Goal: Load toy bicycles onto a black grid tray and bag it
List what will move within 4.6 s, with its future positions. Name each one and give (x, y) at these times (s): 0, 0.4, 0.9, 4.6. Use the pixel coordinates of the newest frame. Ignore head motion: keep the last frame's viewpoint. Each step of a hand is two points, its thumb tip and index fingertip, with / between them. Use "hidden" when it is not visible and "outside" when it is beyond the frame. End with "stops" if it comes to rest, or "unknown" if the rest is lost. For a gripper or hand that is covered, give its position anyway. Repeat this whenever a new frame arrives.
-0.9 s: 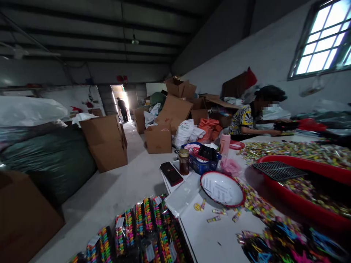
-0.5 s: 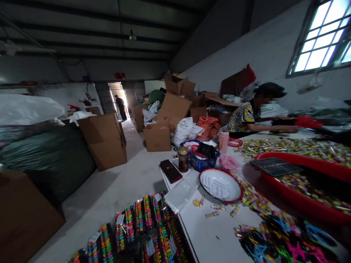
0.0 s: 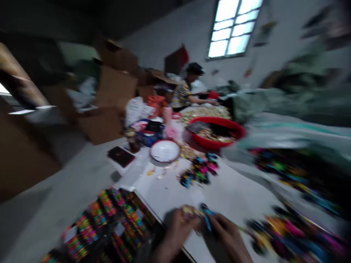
blue toy bicycle: (207, 216) (211, 219) (215, 234) hidden
bunch of small candy tubes: (190, 212) (192, 217) (191, 220) (204, 211)
left hand: (203, 219)/(199, 218) (204, 225)/(203, 220) (204, 229)/(202, 229) (216, 213)/(212, 215)
right hand: (208, 212)/(211, 223) (213, 216)/(213, 229) (217, 226)/(216, 234) (229, 212)/(230, 224)

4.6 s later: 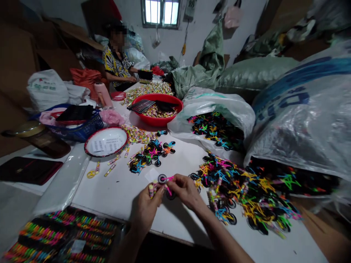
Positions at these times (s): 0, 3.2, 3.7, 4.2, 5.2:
blue and green toy bicycle: hidden hidden hidden (156, 175) (160, 197)
bunch of small candy tubes: hidden hidden hidden (143, 182) (146, 199)
left hand: (164, 185)/(162, 187) (117, 162)/(116, 160) (109, 168)/(115, 165) (155, 178)/(154, 174) (158, 195)/(157, 198)
right hand: (173, 180)/(175, 188) (149, 173)/(147, 172) unknown

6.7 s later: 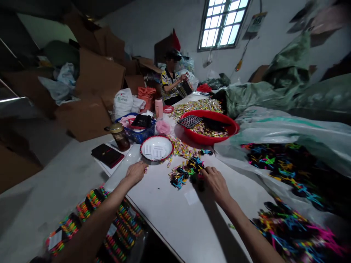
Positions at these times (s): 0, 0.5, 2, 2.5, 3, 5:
pink toy bicycle with green handlebar: hidden (214, 199) (214, 246) (215, 250) (242, 241) hidden
left hand: (143, 168)/(147, 169) (152, 168)/(152, 169) (199, 244)/(201, 243) unknown
right hand: (204, 175)/(199, 173) (225, 200)/(225, 202) (213, 239)/(211, 244) (215, 238)/(215, 246) (255, 238)/(252, 246) (220, 235)/(221, 246)

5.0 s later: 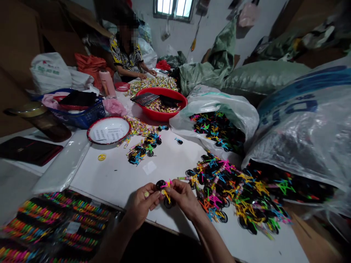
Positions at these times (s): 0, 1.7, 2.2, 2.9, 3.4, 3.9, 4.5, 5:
light blue toy bicycle: hidden hidden hidden hidden hidden (156, 175) (156, 189) (157, 194)
bunch of small candy tubes: (147, 194) hidden (155, 175) (156, 174) (154, 173) (153, 180) (151, 190) (147, 196)

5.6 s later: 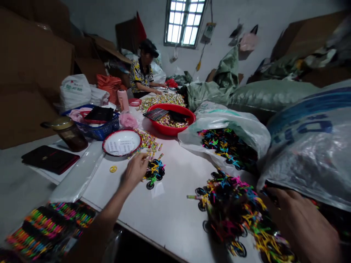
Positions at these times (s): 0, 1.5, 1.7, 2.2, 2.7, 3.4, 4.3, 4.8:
blue toy bicycle with pink handlebar: hidden (159, 178) (158, 164) (163, 181) (170, 207) (168, 209) (172, 208) (170, 206)
bunch of small candy tubes: hidden (143, 174) (150, 190) (158, 202) (156, 200) (153, 214) (160, 216) (165, 217)
left hand: (150, 160)/(152, 158) (152, 168)/(150, 169) (157, 182)/(155, 183) (162, 188)/(162, 190) (166, 196)/(163, 195) (163, 215)/(164, 213) (170, 215)/(169, 212) (170, 216)/(174, 211)
right hand: (254, 189)/(254, 190) (157, 162)/(151, 153) (162, 165)/(156, 158) (176, 207)/(170, 207) (175, 199)/(174, 205) (167, 202)/(170, 210) (172, 205)/(177, 214) (171, 206)/(174, 215)

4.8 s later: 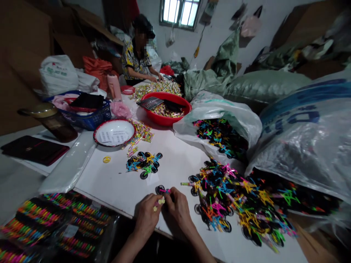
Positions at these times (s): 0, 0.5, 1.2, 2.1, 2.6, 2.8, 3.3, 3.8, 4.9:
blue toy bicycle with black wheels: (156, 159) (156, 159) (165, 170) (202, 181) hidden hidden hidden hidden hidden
yellow toy bicycle: hidden hidden hidden (145, 157) (145, 157) (143, 162) (145, 162) (156, 187) (159, 190)
bunch of small candy tubes: (159, 203) (151, 183) (146, 184) (153, 194) (137, 180) (133, 169) (132, 169) (140, 185) (146, 198)
left hand: (164, 202)/(168, 198) (155, 182)/(156, 179) (154, 182)/(153, 182) (160, 191)/(160, 188) (140, 176)/(142, 177) (136, 165)/(137, 169) (136, 167)/(136, 169) (154, 182)/(152, 177) (160, 194)/(158, 194)
right hand: (165, 193)/(168, 201) (179, 158)/(171, 150) (161, 173)/(162, 176) (207, 187)/(207, 194) (144, 154)/(148, 148) (153, 152)/(151, 151) (150, 164)/(150, 154) (156, 184)/(156, 191) (162, 188)/(164, 195)

